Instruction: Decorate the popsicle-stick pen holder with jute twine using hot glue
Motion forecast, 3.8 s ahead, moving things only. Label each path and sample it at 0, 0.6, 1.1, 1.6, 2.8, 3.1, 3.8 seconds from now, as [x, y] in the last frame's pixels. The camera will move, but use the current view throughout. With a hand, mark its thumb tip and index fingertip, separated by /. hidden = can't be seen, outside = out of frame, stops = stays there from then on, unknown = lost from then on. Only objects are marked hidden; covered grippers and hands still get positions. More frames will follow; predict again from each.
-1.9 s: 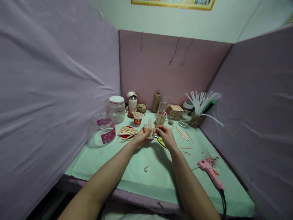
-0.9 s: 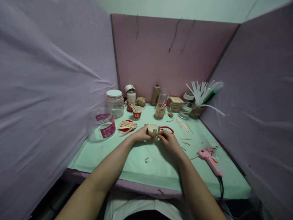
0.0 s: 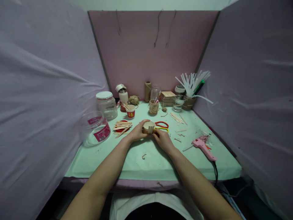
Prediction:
small paper cup pen holder with popsicle sticks: [148, 128] [149, 128] [149, 127] [149, 128] [143, 123] [143, 122] [147, 123]
pink hot glue gun: [203, 147] [203, 147] [203, 147] [203, 147] [203, 147] [203, 147] [194, 131]
wooden popsicle stick: [152, 130] [152, 130] [152, 130] [152, 131] [152, 132] [152, 137] [152, 137]
left hand: [150, 137]/[151, 121] [151, 136]/[150, 121] [151, 136]/[148, 120] [152, 136]/[149, 120] [147, 130]/[143, 117] [147, 126]/[142, 115] [146, 124]/[147, 117]
right hand: [153, 134]/[152, 135] [153, 133]/[153, 135] [153, 134]/[153, 135] [153, 134]/[153, 136] [156, 137]/[157, 140] [178, 134]/[179, 133] [193, 135]/[191, 132]

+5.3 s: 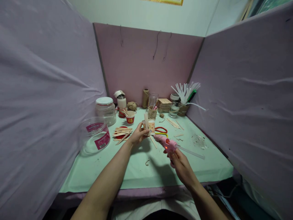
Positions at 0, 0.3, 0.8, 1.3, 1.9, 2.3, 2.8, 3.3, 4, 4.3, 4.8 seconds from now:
small paper cup pen holder with popsicle sticks: [150, 127] [149, 127] [150, 127] [150, 127] [150, 127] [150, 127] [150, 126] [153, 133] stops
pink hot glue gun: [168, 145] [167, 145] [167, 145] [167, 145] [167, 145] [168, 144] [170, 144] [172, 138] stops
left hand: [150, 130]/[147, 122] [150, 130]/[147, 122] [150, 130]/[148, 123] [150, 130]/[148, 122] [150, 130]/[148, 122] [150, 130]/[148, 123] [150, 130]/[148, 122] [154, 137]/[152, 125] [155, 139]/[154, 128] stops
right hand: [169, 148]/[164, 153] [169, 148]/[164, 153] [169, 148]/[165, 154] [169, 148]/[164, 152] [169, 148]/[164, 152] [169, 149]/[165, 153] [171, 147]/[167, 152] [174, 142]/[166, 141] [173, 144]/[167, 144] stops

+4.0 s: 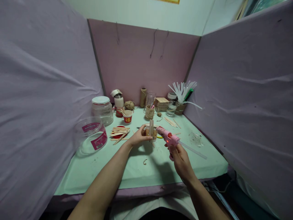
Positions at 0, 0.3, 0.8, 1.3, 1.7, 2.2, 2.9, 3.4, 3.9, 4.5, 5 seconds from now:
small paper cup pen holder with popsicle sticks: [151, 133] [151, 133] [151, 133] [151, 133] [151, 133] [151, 133] [147, 126] [144, 124] [143, 125] [145, 127] [146, 128]
pink hot glue gun: [169, 137] [169, 137] [169, 137] [169, 137] [169, 137] [170, 137] [192, 142] [197, 149] stops
wooden popsicle stick: [153, 145] [153, 145] [153, 145] [153, 145] [153, 145] [153, 145] [153, 145] [153, 145] [152, 130] [154, 123] [152, 125]
left hand: [153, 138]/[151, 127] [153, 138]/[151, 128] [153, 138]/[151, 127] [153, 138]/[152, 127] [153, 138]/[152, 127] [153, 138]/[152, 128] [149, 132]/[147, 124] [146, 129]/[143, 121] [146, 128]/[142, 120] [149, 131]/[146, 124] [150, 133]/[148, 125]
right hand: [170, 142]/[164, 143] [170, 142]/[164, 144] [170, 142]/[164, 144] [170, 143]/[165, 143] [170, 143]/[165, 143] [171, 142]/[165, 143] [192, 143]/[194, 143] [156, 141]/[158, 141] [155, 134]/[154, 135] [153, 128]/[153, 131] [152, 128]/[152, 131]

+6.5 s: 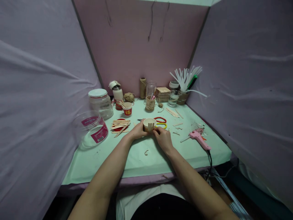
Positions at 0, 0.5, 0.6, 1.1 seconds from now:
left hand: [152, 134]/[150, 121] [152, 134]/[151, 121] [152, 134]/[150, 121] [149, 128]/[149, 117]
right hand: [154, 130]/[153, 132] [153, 130]/[152, 133] [154, 130]/[153, 133] [158, 127]/[156, 123]

